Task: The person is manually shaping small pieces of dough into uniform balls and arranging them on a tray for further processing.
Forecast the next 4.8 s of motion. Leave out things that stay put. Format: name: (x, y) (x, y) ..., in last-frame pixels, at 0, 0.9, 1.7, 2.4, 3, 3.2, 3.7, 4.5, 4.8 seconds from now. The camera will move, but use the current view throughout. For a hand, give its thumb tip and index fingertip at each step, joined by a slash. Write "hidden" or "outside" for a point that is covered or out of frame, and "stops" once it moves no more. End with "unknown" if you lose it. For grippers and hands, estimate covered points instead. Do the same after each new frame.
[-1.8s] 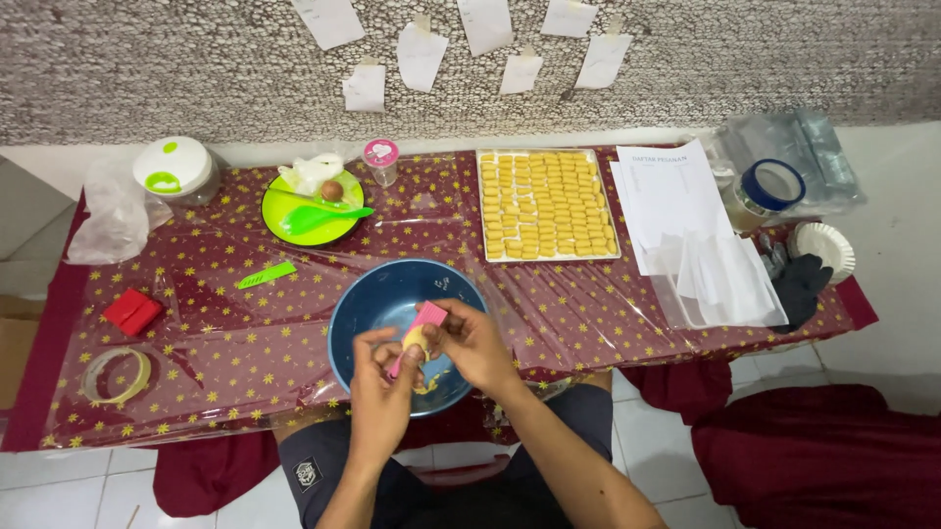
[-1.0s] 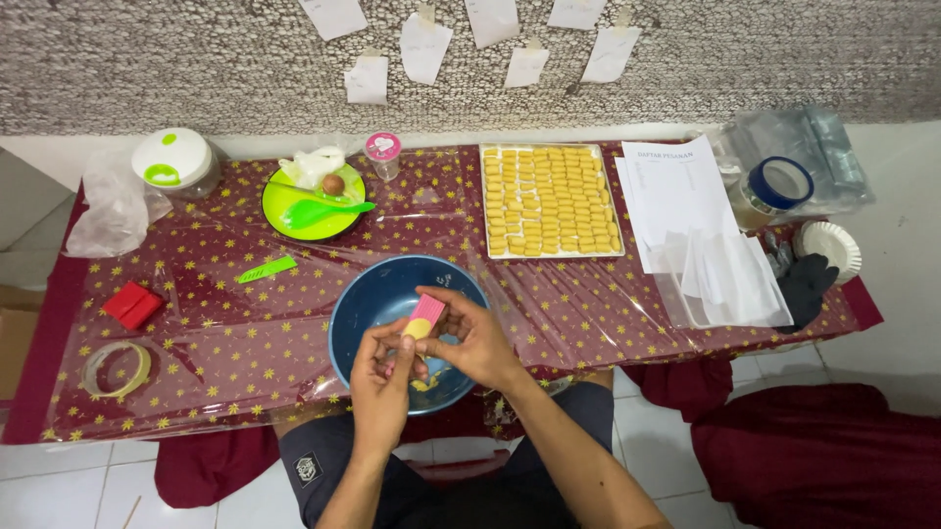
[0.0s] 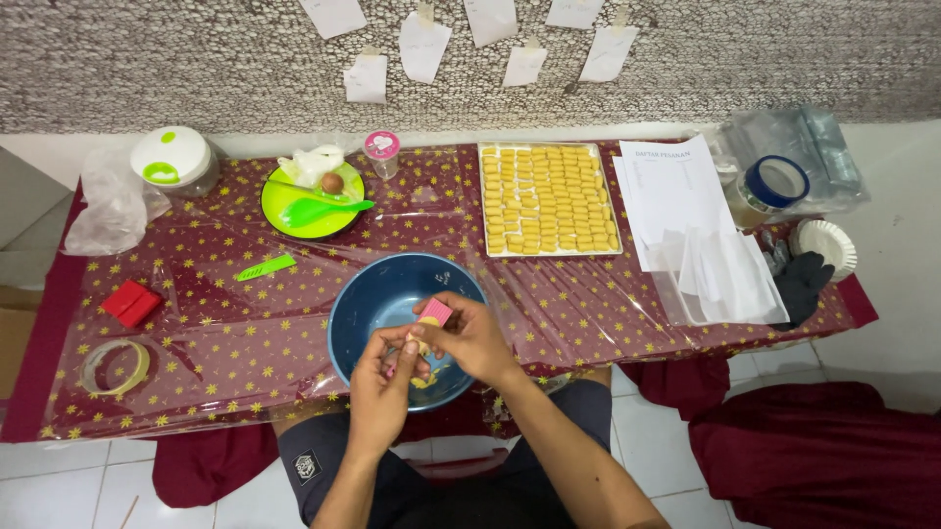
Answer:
pink ridged dough paddle: (429, 322) (419, 316) (421, 338) (427, 342) (417, 333) (414, 334) (421, 320) (425, 321) (426, 327)
left hand: (414, 344)/(418, 333) (410, 339)/(409, 331) (422, 351)/(420, 340) (424, 365)/(423, 326) (407, 341)/(423, 337) (407, 339)/(424, 333) (419, 356)/(412, 311) (421, 362)/(428, 320) (418, 363)/(428, 327)
right hand: (414, 331)/(413, 314) (415, 329)/(410, 306) (422, 319)/(417, 332) (426, 315)/(417, 315) (415, 344)/(404, 306) (415, 341)/(405, 306) (419, 334)/(414, 288) (415, 329)/(414, 285) (409, 330)/(408, 290)

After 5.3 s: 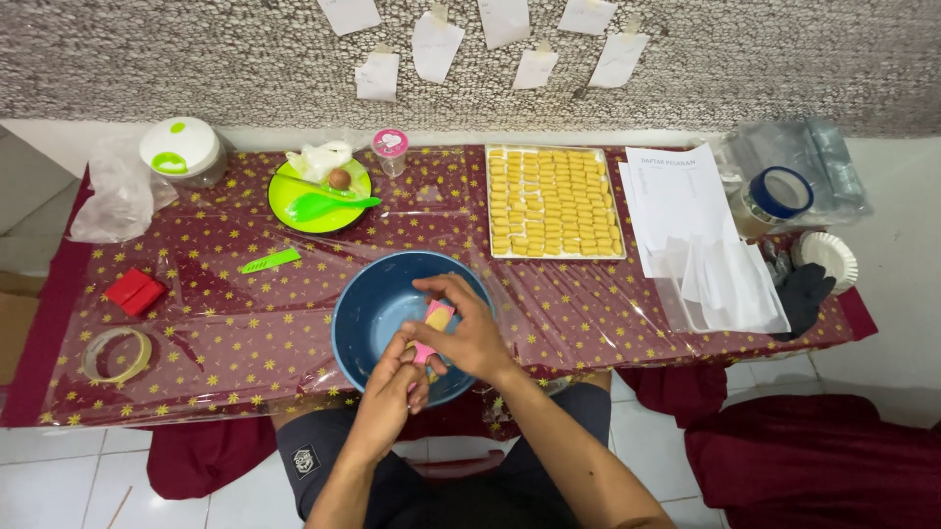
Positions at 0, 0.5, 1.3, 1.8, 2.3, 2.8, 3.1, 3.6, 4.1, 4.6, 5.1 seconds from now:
pink ridged dough paddle: (434, 326) (425, 342) (433, 347) (425, 344) (408, 361) (387, 349) (376, 302) (401, 308) (407, 310) (395, 290) (390, 298)
small yellow dough piece: (438, 319) (437, 325) (446, 321) (441, 317) (523, 226) (514, 219) hidden hidden hidden hidden hidden
small yellow dough piece: hidden hidden hidden hidden hidden hidden hidden hidden hidden (442, 305) (421, 323)
left hand: (416, 368)/(425, 320) (414, 366)/(437, 337) (418, 373)/(435, 345) (416, 369)/(431, 347) (396, 393)/(410, 360) (375, 372)/(391, 354) (381, 333)/(381, 322) (411, 353)/(408, 343) (408, 352)/(406, 345) (408, 328)/(418, 315) (418, 320)/(417, 316)
right hand: (409, 321)/(415, 284) (422, 307)/(420, 282) (435, 302)/(430, 301) (438, 326)/(435, 313) (520, 227)/(521, 224) (510, 224)/(506, 208) (422, 343)/(414, 321) (414, 354)/(414, 339) (416, 352)/(417, 346) (448, 319)/(442, 282) (424, 329)/(422, 313)

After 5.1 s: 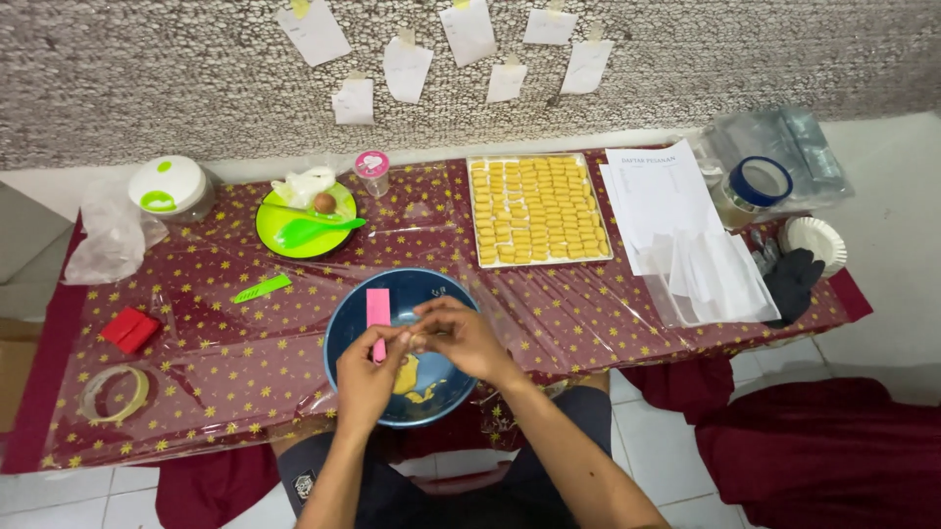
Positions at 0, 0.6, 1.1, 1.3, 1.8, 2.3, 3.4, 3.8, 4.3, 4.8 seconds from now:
pink ridged dough paddle: (378, 316) (390, 328) (395, 326) (394, 325) (379, 309) (370, 303) (415, 310) (400, 305) (431, 333) (393, 308)
small yellow dough piece: (410, 338) (406, 339) (403, 340) (402, 340) (389, 361) (394, 368) hidden hidden hidden hidden
left hand: (407, 336)/(406, 332) (406, 374)/(401, 361) (400, 366)/(400, 361) (402, 366)/(401, 361) (365, 313)/(392, 292) (383, 317)/(385, 290) (357, 374)/(406, 296) (363, 324)/(419, 293) (378, 346)/(413, 302) (353, 323)/(418, 296)
right hand: (413, 344)/(410, 328) (403, 374)/(408, 354) (404, 363)/(408, 360) (404, 346)/(404, 338) (381, 373)/(390, 361) (387, 377)/(396, 367) (367, 446)/(309, 339) (364, 471)/(311, 360) (377, 420)/(339, 317) (367, 487)/(314, 381)

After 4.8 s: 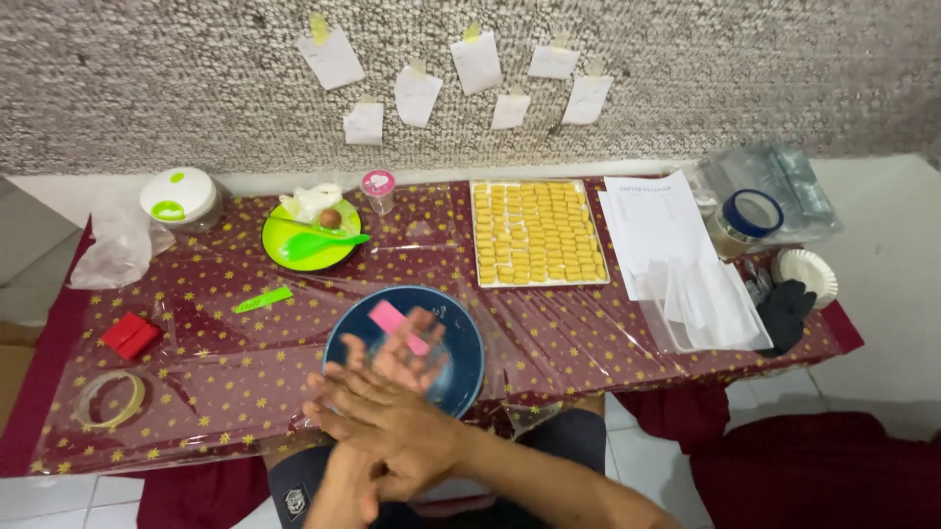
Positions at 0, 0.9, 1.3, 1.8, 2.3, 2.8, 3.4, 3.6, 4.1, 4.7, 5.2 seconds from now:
pink ridged dough paddle: (396, 325) (404, 328) (375, 318) (427, 341) (382, 328) (374, 317) (385, 329) (407, 349) (421, 374) (423, 365) (419, 357)
small yellow dough piece: hidden hidden hidden hidden hidden (387, 377) (429, 344) (409, 365) (419, 378) (419, 368) (416, 360)
left hand: (356, 338)/(420, 313) (361, 342)/(422, 313) (343, 335)/(405, 301) (406, 349)/(438, 322) (371, 356)/(407, 307) (345, 327)/(401, 301) (394, 370)/(369, 330) (405, 391)/(402, 344) (407, 378)/(413, 397) (415, 385)/(405, 361) (410, 382)/(404, 346)
right hand: (366, 500)/(318, 392) (363, 492)/(313, 392) (361, 466)/(325, 380) (376, 447)/(333, 346) (361, 461)/(314, 386) (384, 367)/(372, 337) (426, 356)/(424, 337) (412, 369)/(401, 354) (410, 388)/(409, 346) (414, 370)/(416, 339) (418, 372)/(412, 327)

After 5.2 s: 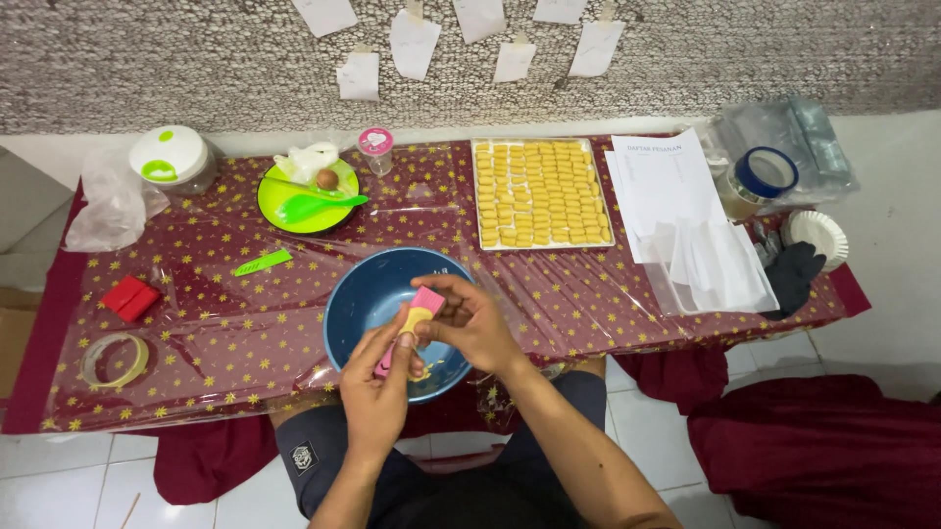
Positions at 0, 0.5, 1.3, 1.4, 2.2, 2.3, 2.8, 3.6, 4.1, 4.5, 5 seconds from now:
left hand: (409, 340)/(402, 304) (411, 334)/(400, 301) (404, 334)/(401, 305) (410, 334)/(395, 300) (408, 330)/(413, 332) (403, 328)/(409, 330) (405, 329)/(408, 324) (412, 326)/(405, 298) (413, 334)/(420, 325) (405, 332)/(407, 306) (407, 335)/(416, 321)
right hand: (416, 330)/(410, 285) (410, 317)/(406, 307) (414, 316)/(401, 305) (411, 319)/(404, 309) (401, 322)/(405, 315) (403, 321)/(396, 310) (398, 305)/(408, 316) (423, 300)/(414, 275) (414, 303)/(410, 304) stops

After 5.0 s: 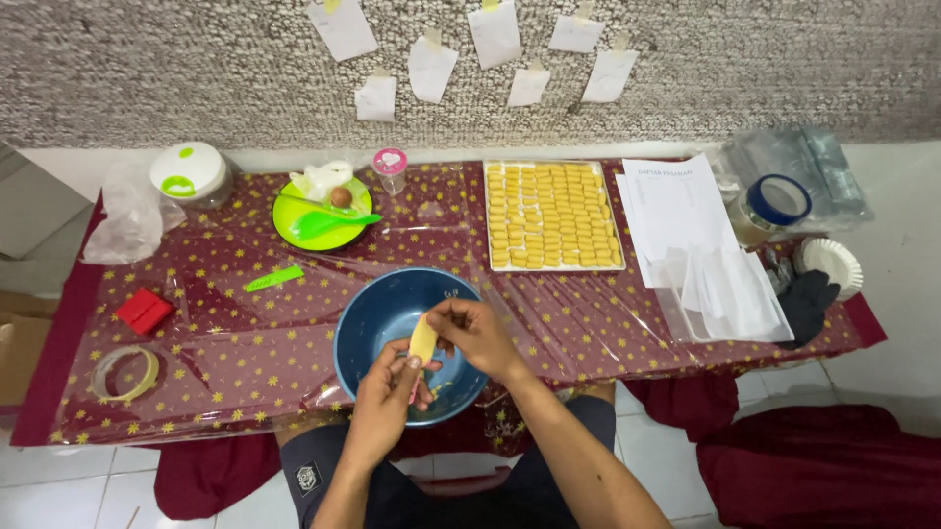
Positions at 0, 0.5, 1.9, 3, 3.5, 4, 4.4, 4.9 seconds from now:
pink ridged dough paddle: (422, 347) (429, 346) (413, 336) (378, 334) (410, 341) (425, 340) (416, 353) (414, 357)
small yellow dough piece: (422, 341) (431, 343) (413, 330) (377, 329) (410, 335) (425, 338) (417, 349) (416, 347)
left hand: (418, 356)/(427, 341) (424, 358)/(433, 343) (399, 344)/(417, 331) (348, 331)/(389, 328) (390, 341)/(414, 347) (412, 347)/(441, 353) (399, 348)/(421, 364) (381, 349)/(434, 334)
right hand: (427, 319)/(423, 325) (429, 318)/(429, 330) (439, 311)/(429, 314) (411, 376)/(414, 374) (406, 360)/(418, 335) (417, 347)/(424, 324) (419, 349)/(417, 324) (409, 379)/(410, 323)

